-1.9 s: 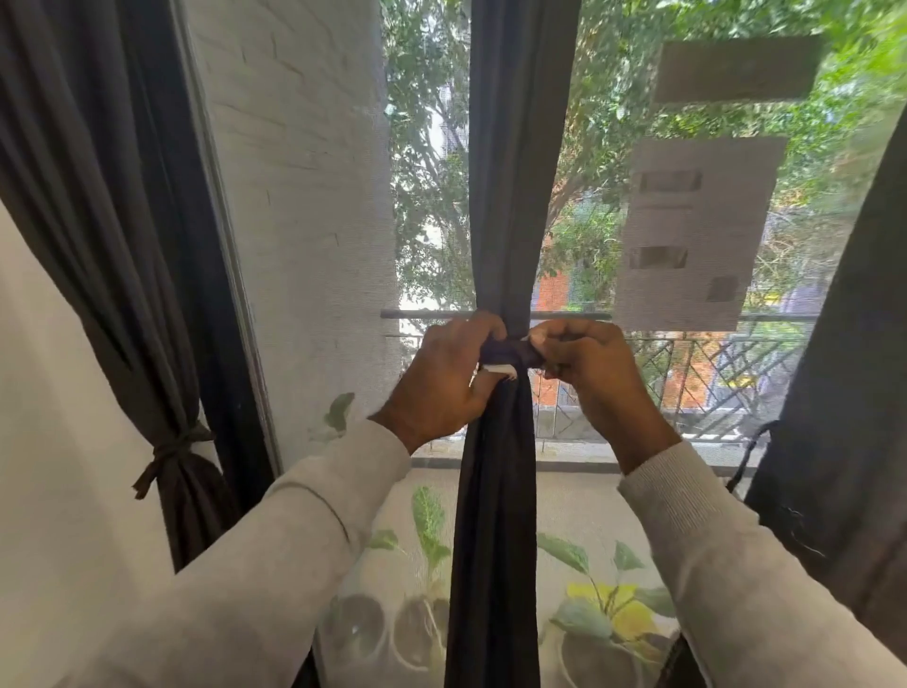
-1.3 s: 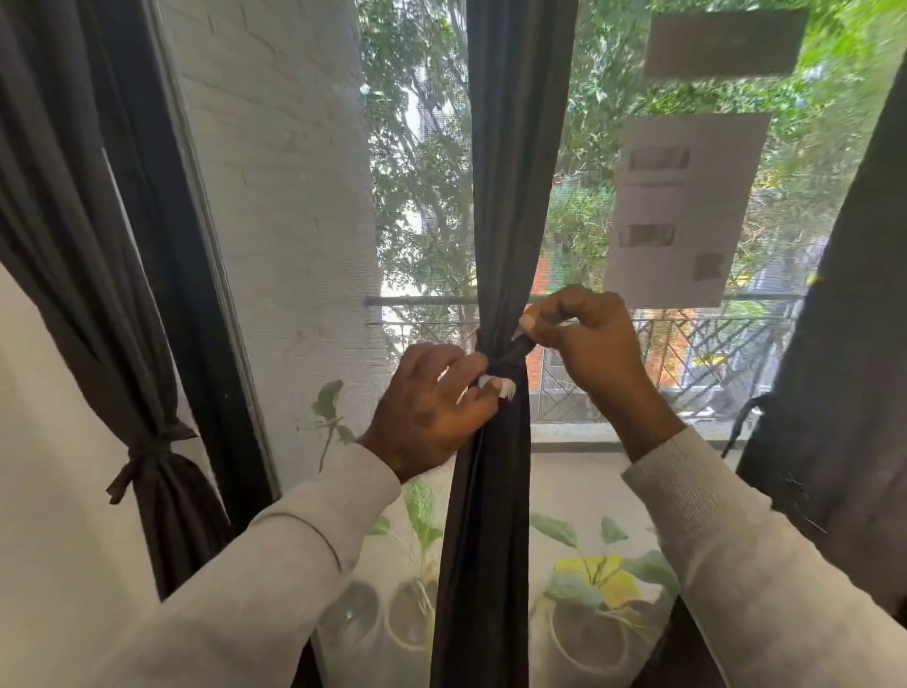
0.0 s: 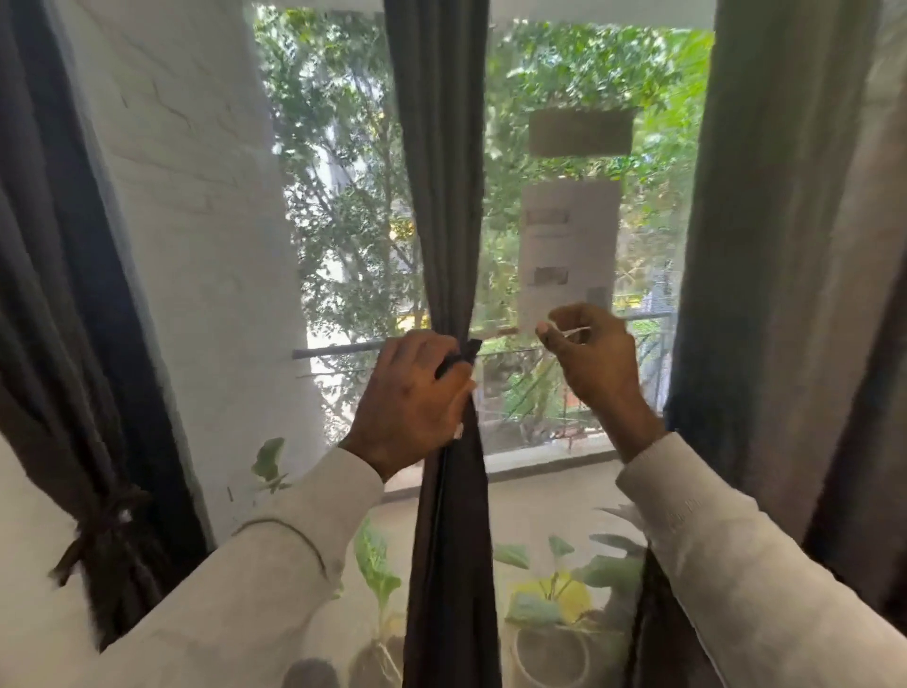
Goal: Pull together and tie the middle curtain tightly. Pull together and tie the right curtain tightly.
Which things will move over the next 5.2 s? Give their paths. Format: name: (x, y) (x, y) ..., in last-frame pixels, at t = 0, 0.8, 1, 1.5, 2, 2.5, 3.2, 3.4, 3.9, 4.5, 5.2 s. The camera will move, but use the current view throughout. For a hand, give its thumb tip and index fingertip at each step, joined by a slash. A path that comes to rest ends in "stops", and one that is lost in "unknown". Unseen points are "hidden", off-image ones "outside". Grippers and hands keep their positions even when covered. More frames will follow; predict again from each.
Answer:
dark brown curtain: (452, 348) (568, 15) stops
dark brown curtain: (772, 326) (772, 326) (772, 326) (853, 79) outside outside outside outside outside outside outside
left hand: (465, 376)/(456, 371) (741, 16)/(726, 6) outside outside outside outside outside outside outside outside outside
right hand: (540, 322)/(552, 319) (869, 36)/(874, 55) (851, 1)/(854, 24) outside outside outside outside outside outside outside outside

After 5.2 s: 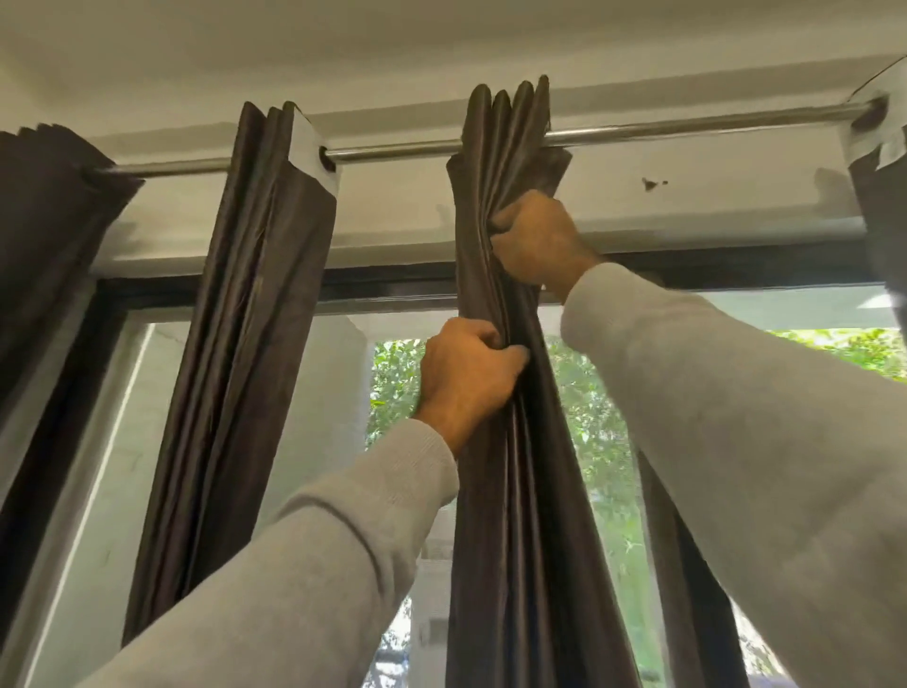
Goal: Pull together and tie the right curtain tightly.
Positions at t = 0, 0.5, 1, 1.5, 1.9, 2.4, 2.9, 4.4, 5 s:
dark brown curtain: (517, 411) (525, 443) (526, 458) (531, 479) (529, 523) (544, 654) outside outside outside
left hand: (517, 346)/(498, 370) (535, 383)/(510, 369) (525, 407)/(511, 418) (523, 457)/(515, 450) (527, 518)/(525, 493) (545, 655)/(518, 680) outside outside outside
right hand: (498, 241)/(498, 249) (513, 302)/(516, 303) (513, 318)/(515, 320) (536, 367)/(536, 357) (553, 554)/(555, 529) outside outside outside outside

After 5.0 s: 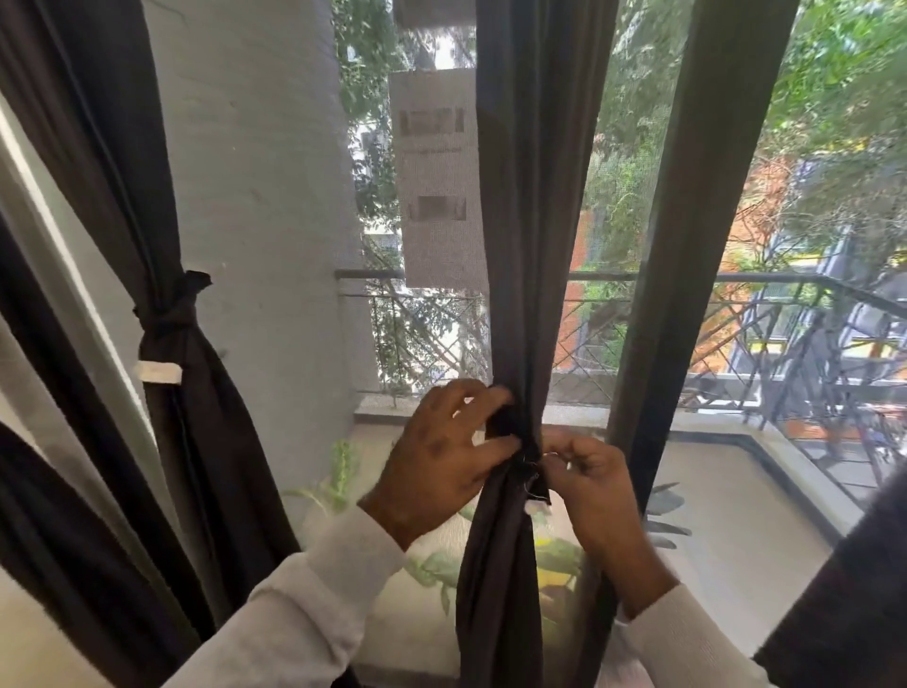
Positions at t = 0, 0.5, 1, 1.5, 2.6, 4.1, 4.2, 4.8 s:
dark brown curtain: (520, 376) (525, 376) (506, 365) (476, 358) (512, 275) outside outside outside
left hand: (501, 429)/(515, 432) (518, 438)/(526, 434) (500, 426)/(515, 425) (499, 381)/(490, 378) (477, 269)/(452, 252) outside outside outside
right hand: (541, 461)/(529, 444) (541, 467)/(525, 439) (539, 464)/(523, 430) (500, 452)/(506, 452) (558, 290)/(560, 288) outside outside outside

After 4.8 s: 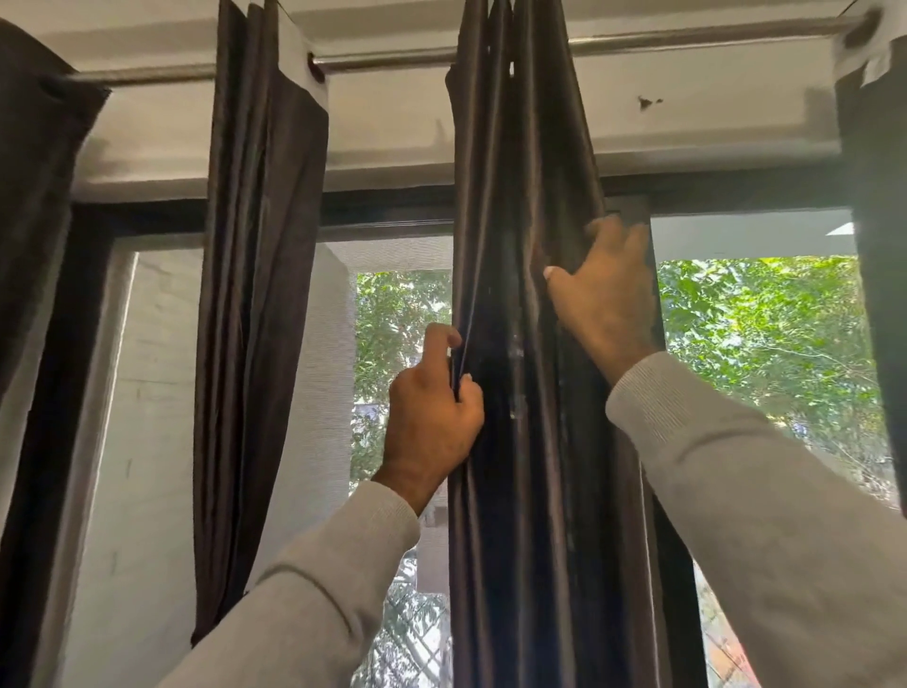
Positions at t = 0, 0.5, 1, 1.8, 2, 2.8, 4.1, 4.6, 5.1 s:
dark brown curtain: (539, 383) (534, 378) (533, 381) (509, 392) (513, 397) (518, 408) (535, 654) (526, 669) (511, 658)
left hand: (465, 375)/(461, 349) (474, 382)/(480, 368) (483, 390)/(481, 369) (531, 398)/(499, 403) (497, 422)/(466, 386) (490, 437)/(507, 425) (515, 676)/(506, 683) outside outside
right hand: (553, 267)/(585, 239) (546, 267)/(561, 268) (504, 253)/(509, 266) (477, 265)/(480, 253) (516, 306)/(518, 295) (526, 407)/(525, 395) outside outside outside

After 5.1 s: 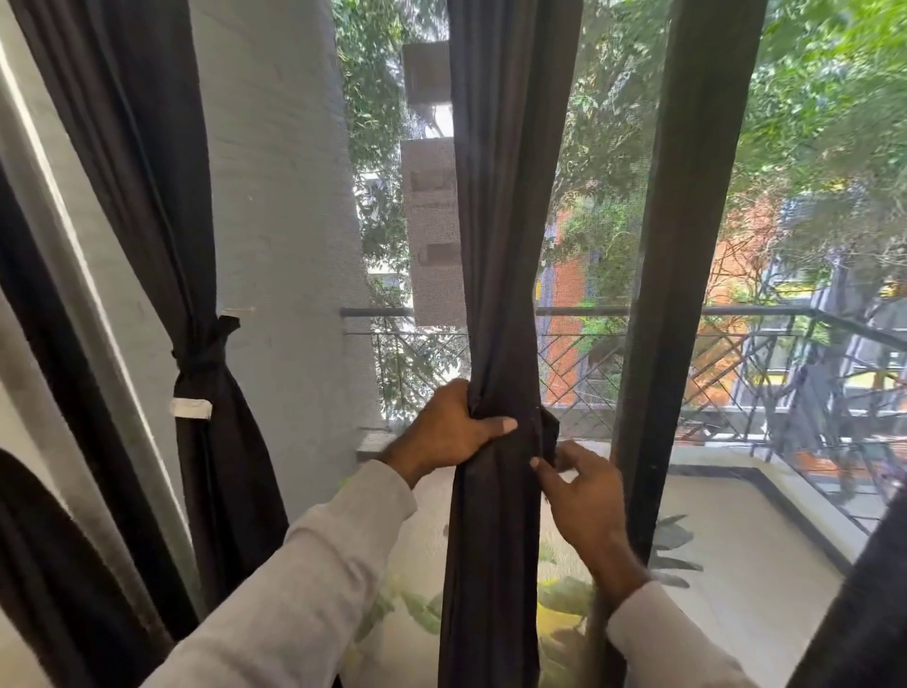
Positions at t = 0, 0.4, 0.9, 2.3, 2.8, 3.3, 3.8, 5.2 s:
dark brown curtain: (503, 369) (517, 367) (528, 364) (525, 379) (525, 374) (509, 400) (500, 400) (509, 400)
left hand: (513, 420)/(494, 397) (543, 402)/(513, 400) (471, 395)/(465, 398) (526, 445)/(528, 442) (530, 439)/(537, 440) (524, 445)/(529, 444) (514, 405)/(504, 410) (520, 435)/(512, 433)
right hand: (536, 461)/(543, 462) (497, 474)/(507, 455) (543, 448)/(542, 459) (547, 508)/(549, 492) (571, 496)/(552, 469) (512, 493)/(524, 485) (538, 457)/(539, 447) (537, 413)/(542, 397)

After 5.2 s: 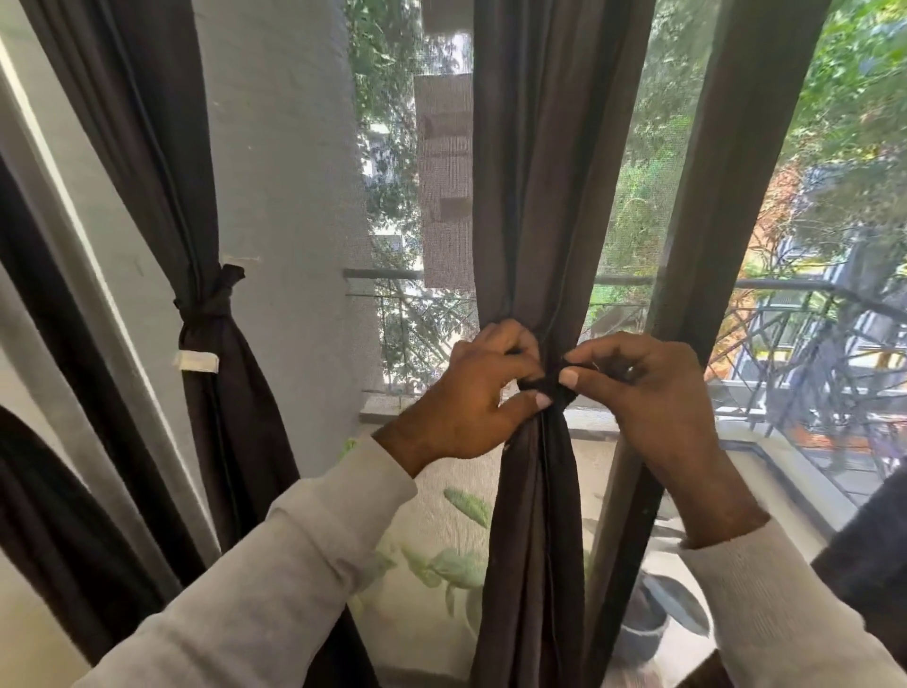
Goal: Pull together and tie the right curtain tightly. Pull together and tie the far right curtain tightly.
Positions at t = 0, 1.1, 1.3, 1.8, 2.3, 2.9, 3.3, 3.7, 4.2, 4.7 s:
dark brown curtain: (531, 362) (535, 368) (534, 383) (556, 377) (546, 384) (538, 380) stops
dark brown curtain: (867, 546) (867, 546) (867, 546) (867, 546) (867, 546) (867, 546) (867, 546) (867, 546) (867, 546) outside
left hand: (543, 398)/(535, 396) (521, 411)/(524, 422) (514, 435)/(514, 448) (514, 425)/(499, 439) (551, 427)/(532, 443) (504, 438)/(480, 465) (687, 511)/(646, 531) outside outside outside
right hand: (564, 375)/(571, 358) (573, 355)/(579, 341) (571, 357)/(584, 337) (602, 347)/(613, 332) (596, 347)/(610, 331) (627, 384)/(637, 387) (803, 530)/(814, 539) outside outside outside

